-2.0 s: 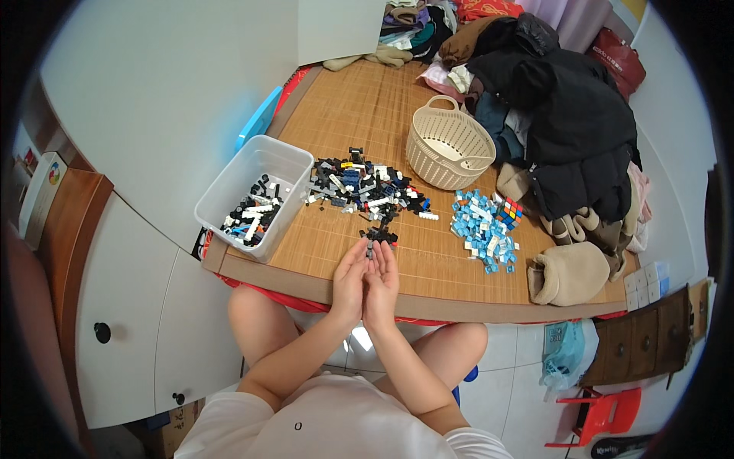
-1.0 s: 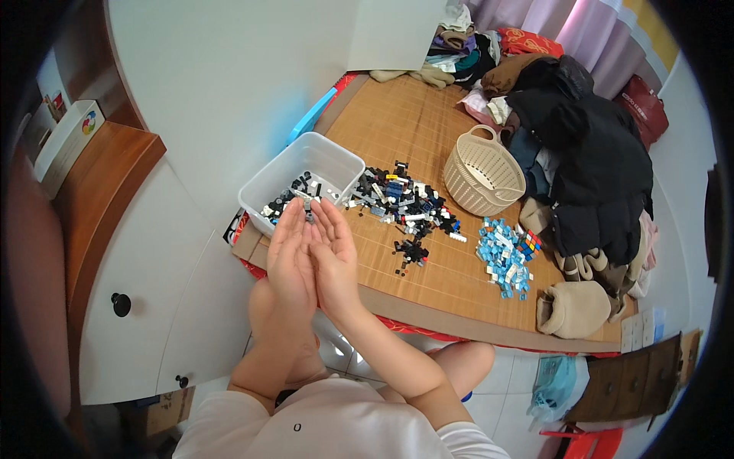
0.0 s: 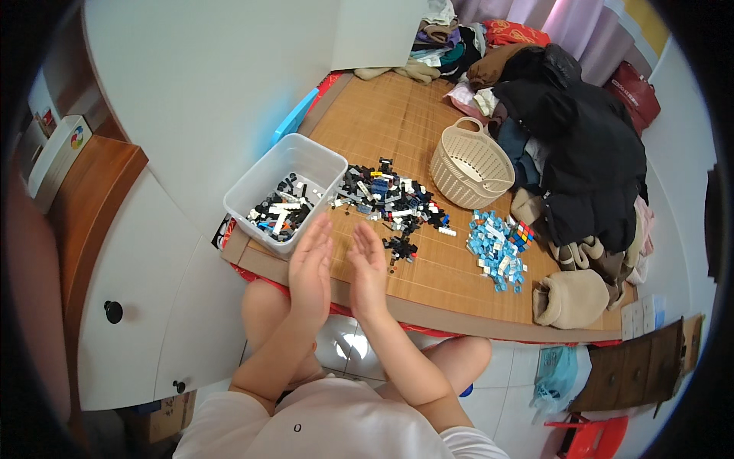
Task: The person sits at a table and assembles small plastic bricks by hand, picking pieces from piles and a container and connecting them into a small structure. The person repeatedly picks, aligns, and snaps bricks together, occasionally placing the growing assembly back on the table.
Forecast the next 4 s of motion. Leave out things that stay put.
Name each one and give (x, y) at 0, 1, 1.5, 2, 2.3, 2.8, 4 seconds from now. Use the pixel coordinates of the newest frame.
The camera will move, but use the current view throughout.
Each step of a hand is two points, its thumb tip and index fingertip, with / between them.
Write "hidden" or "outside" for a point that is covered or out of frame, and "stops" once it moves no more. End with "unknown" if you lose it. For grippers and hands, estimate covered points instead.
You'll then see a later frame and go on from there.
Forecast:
handful of grey, black and white bricks: hidden (394, 261) (392, 264) (393, 264) (393, 264) (390, 261) (289, 200)
left hand: (324, 241)/(324, 217) (390, 266)/(389, 249) (386, 267)/(389, 251) (387, 267)/(389, 252) (387, 266)/(389, 251) (386, 266)/(389, 249) (279, 220)/(283, 188)
right hand: (353, 253)/(364, 225) (389, 274)/(402, 253) (387, 274)/(398, 257) (387, 275)/(397, 259) (387, 276)/(398, 258) (388, 274)/(397, 255) (293, 224)/(298, 195)

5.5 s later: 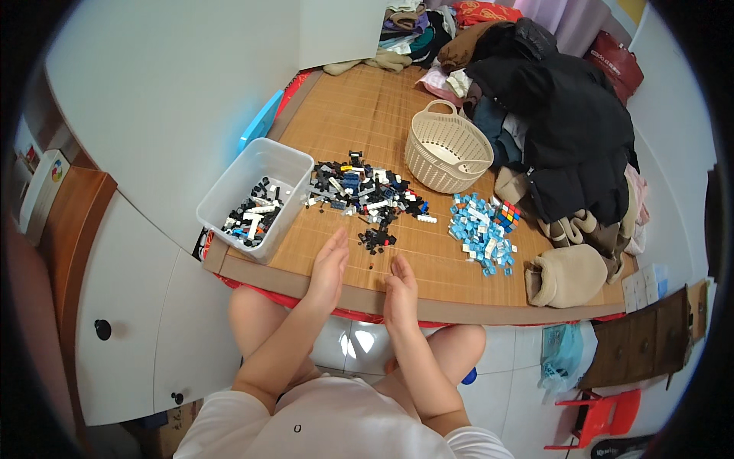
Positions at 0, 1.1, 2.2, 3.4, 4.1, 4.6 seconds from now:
handful of small black bricks: hidden (377, 259) (374, 263) (290, 217) hidden hidden
left hand: (344, 247)/(343, 229) (372, 261)/(373, 244) (367, 258)/(370, 242) (269, 224)/(271, 191) (227, 223)/(226, 194) (303, 241)/(305, 213)
right hand: (386, 275)/(396, 254) (371, 270)/(385, 248) (373, 270)/(385, 247) (304, 216)/(300, 193) (271, 209)/(266, 193) (339, 239)/(345, 214)

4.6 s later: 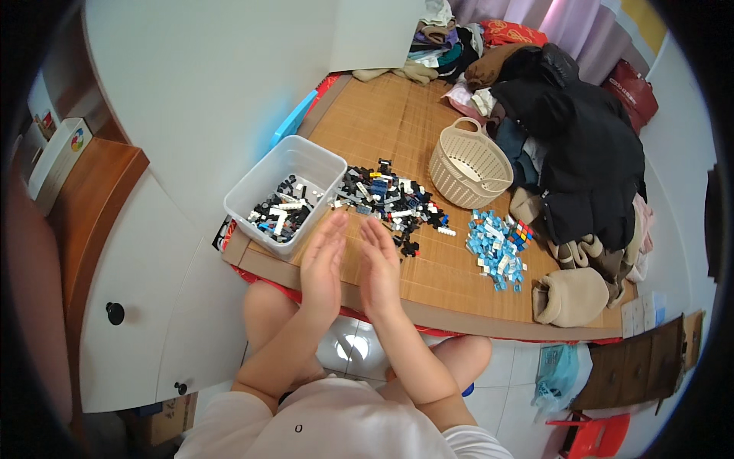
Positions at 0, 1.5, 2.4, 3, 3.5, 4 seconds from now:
left hand: (334, 242)/(337, 214) (389, 260)/(390, 247) (388, 262)/(391, 249) (394, 262)/(394, 248) (386, 262)/(390, 248) (380, 256)/(384, 240)
right hand: (368, 243)/(374, 219) (392, 270)/(396, 249) (392, 274)/(401, 252) (390, 275)/(399, 252) (392, 274)/(400, 251) (394, 267)/(398, 243)

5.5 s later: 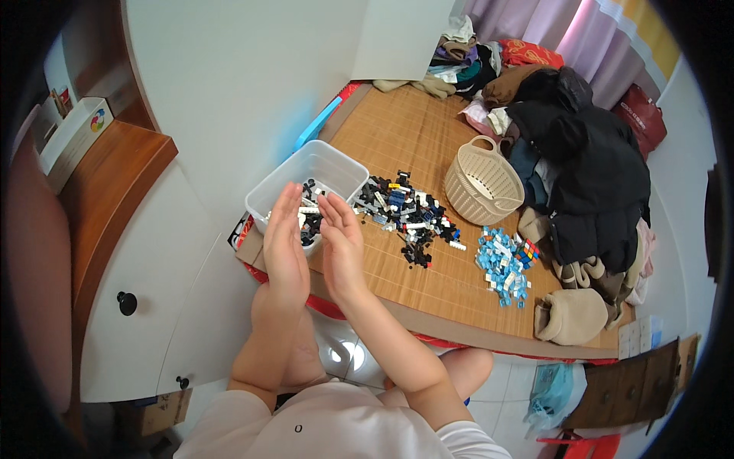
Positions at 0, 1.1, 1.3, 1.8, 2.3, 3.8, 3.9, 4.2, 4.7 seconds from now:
handful of black bricks: hidden (410, 258) (411, 263) (409, 269) (408, 270) (402, 267) (401, 266) (373, 247) (313, 220)
left hand: (292, 216)/(295, 189) (399, 257)/(397, 244) (405, 263)/(405, 247) (403, 271)/(403, 256) (401, 272)/(402, 257) (394, 269)/(396, 251) (392, 268)/(394, 250) (362, 255)/(364, 230) (299, 230)/(297, 202)
right hand: (325, 224)/(330, 196) (418, 278)/(430, 259) (406, 276)/(419, 257) (403, 285)/(418, 264) (400, 287)/(415, 266) (394, 285)/(412, 258) (392, 284)/(410, 257) (366, 270)/(383, 236) (309, 241)/(326, 204)

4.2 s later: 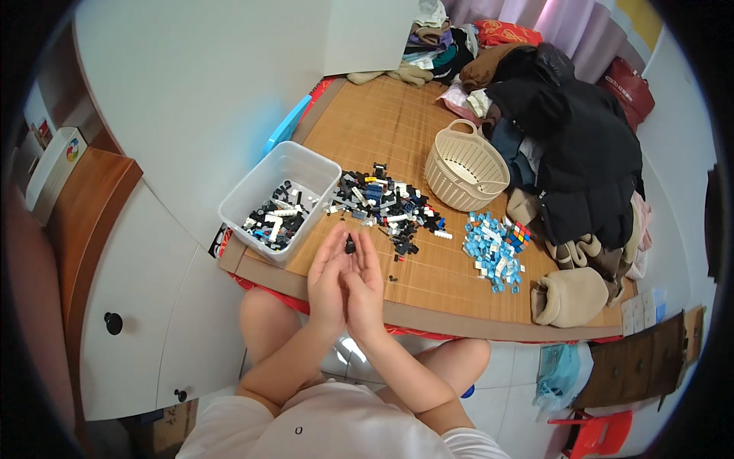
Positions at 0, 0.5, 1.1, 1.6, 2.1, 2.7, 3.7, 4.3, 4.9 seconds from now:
handful of black bricks: (350, 246) (285, 223) hidden hidden hidden hidden hidden hidden hidden
bunch of black and white bricks: hidden hidden hidden hidden (400, 228) (394, 230) (394, 248) stops
left hand: (339, 254)/(340, 229) (271, 235)/(269, 206) unknown
right hand: (345, 269)/(361, 233) (283, 245)/(298, 206) (279, 243)/(289, 206) (358, 272)/(371, 242) (421, 260)/(433, 242) (404, 243)/(406, 221) (387, 298)/(402, 271) (387, 288)/(399, 264) (388, 288)/(399, 263)

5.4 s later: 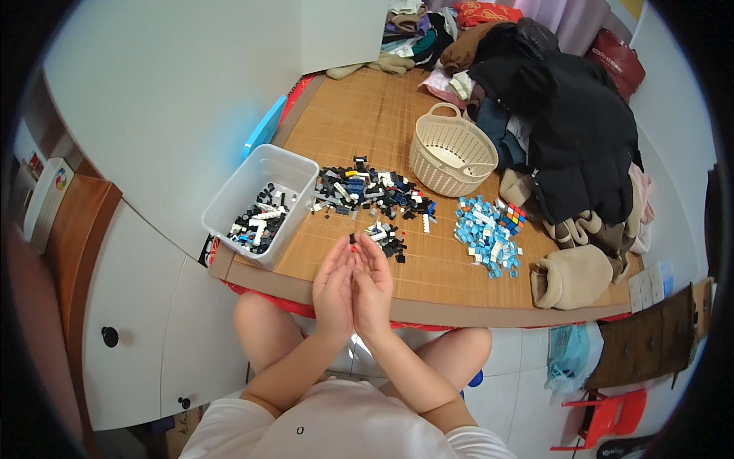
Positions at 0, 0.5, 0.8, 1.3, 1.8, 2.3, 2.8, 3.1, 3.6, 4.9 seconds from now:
handful of black and red bricks: (353, 244) (263, 224) (256, 234) hidden hidden hidden hidden hidden hidden hidden
handful of dark grey and black bricks: hidden hidden hidden hidden hidden (375, 270) (370, 272) (370, 270) (370, 266) (285, 223)
left hand: (344, 265)/(345, 240) (254, 253)/(251, 221) (242, 251)/(239, 221) (234, 236)/(233, 209) (312, 254)/(317, 233) (348, 256)/(350, 243) (363, 265)/(365, 253) (363, 269)/(365, 253) (363, 267)/(366, 250) (267, 243)/(270, 211)
right hand: (355, 269)/(362, 237) (275, 251)/(272, 212) (262, 249)/(260, 213) (271, 217)/(263, 201) (350, 258)/(355, 236) (392, 293)/(402, 271) (367, 282)/(382, 259) (366, 277)/(379, 256) (367, 274)/(375, 252) (293, 245)/(291, 210)

